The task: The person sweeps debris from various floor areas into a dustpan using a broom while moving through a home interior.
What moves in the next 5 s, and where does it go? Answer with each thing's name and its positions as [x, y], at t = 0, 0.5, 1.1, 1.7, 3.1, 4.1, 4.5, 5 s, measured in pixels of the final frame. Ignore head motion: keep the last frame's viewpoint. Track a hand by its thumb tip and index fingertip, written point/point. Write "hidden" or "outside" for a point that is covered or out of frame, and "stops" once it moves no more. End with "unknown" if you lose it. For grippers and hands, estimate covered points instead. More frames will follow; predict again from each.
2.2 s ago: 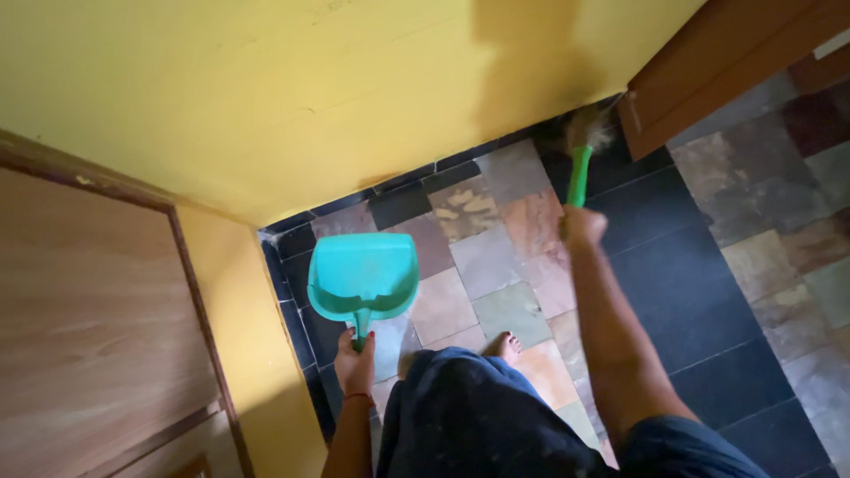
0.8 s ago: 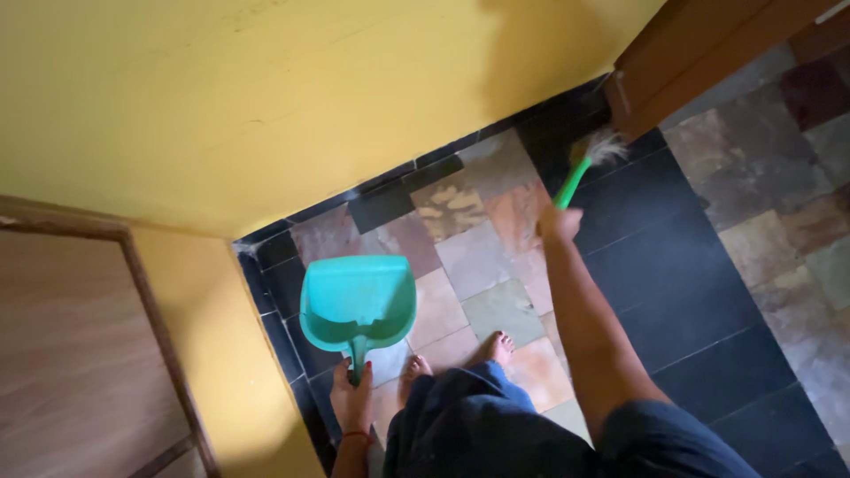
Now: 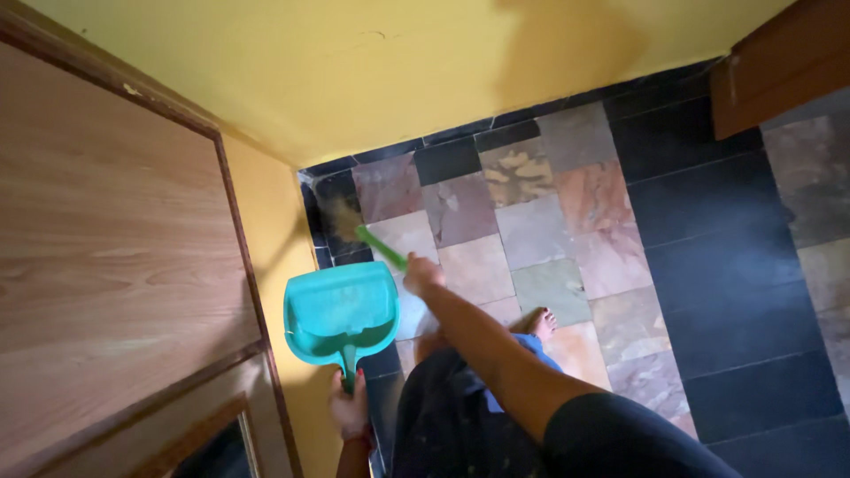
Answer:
teal plastic dustpan: [341, 315] [360, 280] [418, 263] [464, 305] [548, 252] [608, 159] [624, 144] [646, 128]
grass broom with green handle: [368, 238] [554, 192] [521, 251] [544, 288] [739, 290] [629, 216] [748, 144] [791, 94]
left hand: [361, 369]/[350, 369] [369, 340]/[358, 335] [421, 325]/[400, 317] [476, 369]/[452, 362] [541, 319]/[518, 306] [589, 212]/[571, 203] [610, 198]/[592, 190] [641, 186]/[619, 178]
right hand: [412, 270]/[414, 260] [554, 236]/[559, 244] [554, 305]/[561, 304] [601, 364]/[606, 381] [734, 390]/[742, 392] [664, 251]/[663, 252] [747, 197]/[742, 205] [760, 147]/[753, 157]

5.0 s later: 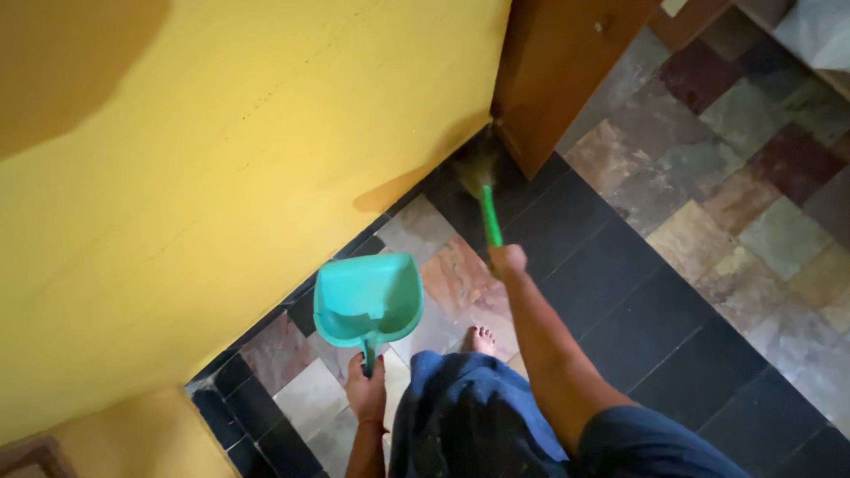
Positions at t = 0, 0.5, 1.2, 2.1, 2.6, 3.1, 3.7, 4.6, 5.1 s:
teal plastic dustpan: [368, 301] [368, 308] [398, 349] [449, 390] [543, 359] [573, 366] [648, 430] [736, 362] [761, 346]
grass broom with green handle: [487, 198] [460, 235] [476, 306] [527, 344] [654, 233] [667, 308] [713, 353] outside [829, 245]
left hand: [379, 359]/[366, 354] [383, 365]/[367, 360] [412, 409]/[395, 404] [479, 451]/[458, 448] [585, 418]/[561, 419] [619, 420]/[593, 422] outside [796, 413]/[765, 416] [822, 394]/[791, 398]
right hand: [488, 249]/[493, 255] [481, 292]/[488, 293] [523, 374]/[528, 364] [585, 384]/[592, 385] [692, 292]/[703, 293] [738, 330]/[748, 325] [819, 383]/[825, 385] outside outside

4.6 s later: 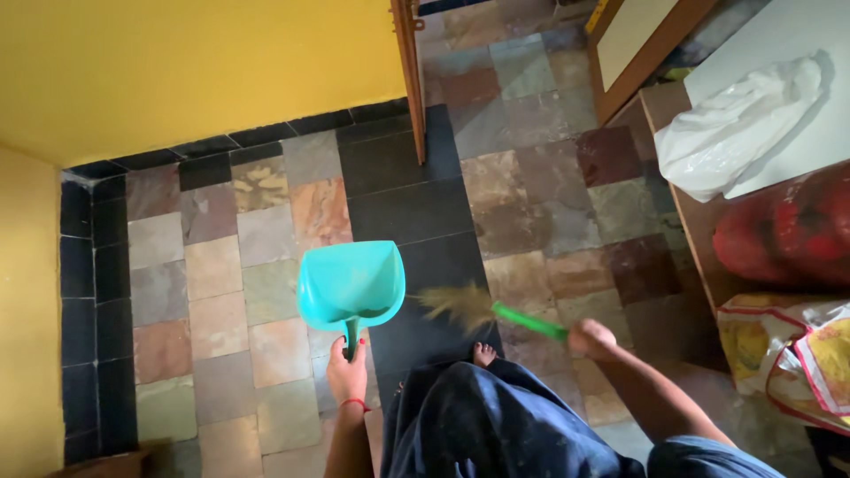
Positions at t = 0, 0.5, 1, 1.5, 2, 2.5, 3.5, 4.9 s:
teal plastic dustpan: [351, 288] [368, 282] [395, 256] [402, 214] [384, 192] [385, 191] [455, 165] [495, 76]
grass broom with green handle: [503, 312] [508, 268] [547, 235] [567, 243] [517, 334] [478, 206] [582, 223] [588, 122]
left hand: [360, 341]/[346, 338] [379, 333]/[366, 331] [397, 307]/[382, 304] [385, 261]/[372, 253] [359, 233]/[350, 223] [358, 230]/[350, 224] [433, 208]/[422, 203] [477, 111]/[465, 109]
right hand: [569, 333]/[568, 322] [594, 314]/[591, 306] [618, 298]/[621, 287] [622, 309]/[624, 304] [480, 351]/[474, 366] [450, 255]/[447, 265] [536, 272]/[539, 281] [576, 175]/[575, 189]

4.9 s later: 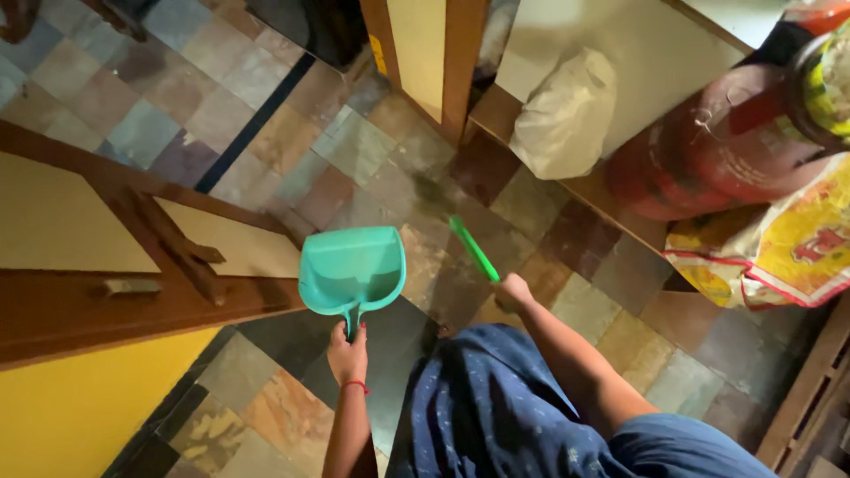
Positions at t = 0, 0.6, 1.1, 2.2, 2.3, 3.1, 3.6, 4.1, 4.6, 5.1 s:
teal plastic dustpan: [352, 272] [345, 256] [350, 212] outside outside outside outside [225, 1] outside outside
grass broom with green handle: [460, 228] [515, 200] [527, 162] [539, 151] [538, 150] [522, 152] [475, 146] [458, 104] [457, 95] [436, 64]
brown door with cream panels and yellow sticker: [422, 56] [422, 56] [422, 56] outside outside outside outside outside outside outside
left hand: [363, 323]/[350, 322] [362, 307]/[348, 308] [382, 254]/[369, 258] outside outside outside [362, 8]/[319, 16] [297, 7]/[278, 15] [261, 2]/[245, 9] [247, 2]/[234, 6]
right hand: [488, 285]/[496, 296] [514, 237]/[518, 240] [535, 204]/[540, 209] [554, 181]/[562, 193] [552, 182]/[562, 194] [544, 198]/[553, 208] [512, 203]/[512, 199] [475, 155]/[474, 155] [473, 137]/[479, 141] [468, 114]/[473, 118]

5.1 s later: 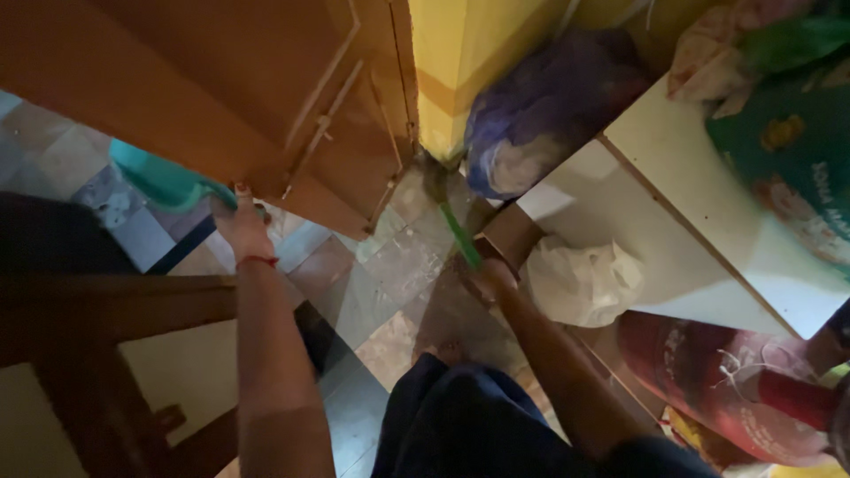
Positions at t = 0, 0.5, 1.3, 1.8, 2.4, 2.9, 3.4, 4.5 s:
teal plastic dustpan: [162, 182] [161, 176] [193, 192] [251, 200] [347, 196] [382, 179] [288, 332] [373, 461]
grass broom with green handle: [449, 216] [446, 217] [440, 255] [457, 282] [482, 329] [409, 293] [408, 244] [453, 299]
brown door with cream panels and yellow sticker: [246, 100] [235, 89] [251, 99] [305, 103] [412, 86] [515, 62] [449, 177] [449, 177]
left hand: [242, 186]/[228, 182] [240, 183]/[227, 180] [276, 201]/[261, 198] [331, 212]/[311, 215] [432, 220]/[399, 220] [443, 237]/[425, 230] [337, 356]/[323, 354] [422, 466]/[411, 474]
right hand: [473, 280]/[479, 281] [474, 272]/[480, 273] [493, 303]/[498, 302] [500, 340]/[505, 341] [484, 388]/[488, 388] [438, 352]/[441, 358] [427, 301]/[430, 307] [446, 337]/[450, 336]

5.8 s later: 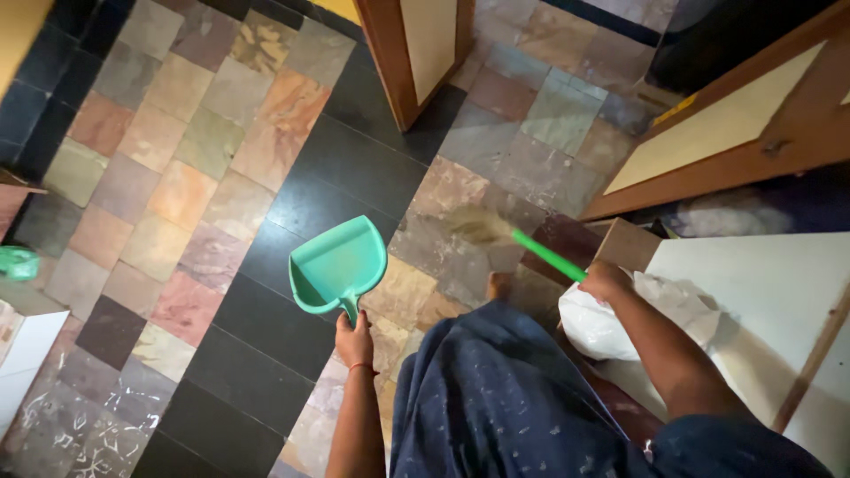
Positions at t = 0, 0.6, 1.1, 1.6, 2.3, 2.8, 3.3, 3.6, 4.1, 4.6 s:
teal plastic dustpan: [337, 267] [335, 243] [328, 252] [307, 233] [291, 174] [257, 180] [262, 171] [271, 178] [265, 186] [282, 169]
grass broom with green handle: [522, 239] [449, 231] [430, 178] [387, 167] [482, 55] [337, 117] [350, 59] [345, 47] [349, 47] [391, 95]
brown door with cream panels and latch: [418, 50] [418, 50] [418, 50] [418, 50] [418, 50] [418, 50] [418, 50] outside outside outside
left hand: [361, 311]/[352, 310] [365, 282]/[354, 282] [360, 289]/[353, 289] [336, 266]/[329, 269] [312, 216]/[303, 218] [293, 217]/[286, 219] [293, 210]/[286, 210] [298, 216]/[295, 216] [298, 223]/[293, 224] [311, 206]/[308, 205]
right hand: [575, 290]/[584, 290] [495, 263]/[504, 265] [471, 243]/[481, 245] [424, 188]/[431, 192] [486, 118]/[493, 133] [375, 169]/[380, 177] [363, 78]/[366, 58] [367, 52]/[371, 38] [372, 79]/[379, 85] [398, 132]/[398, 137]

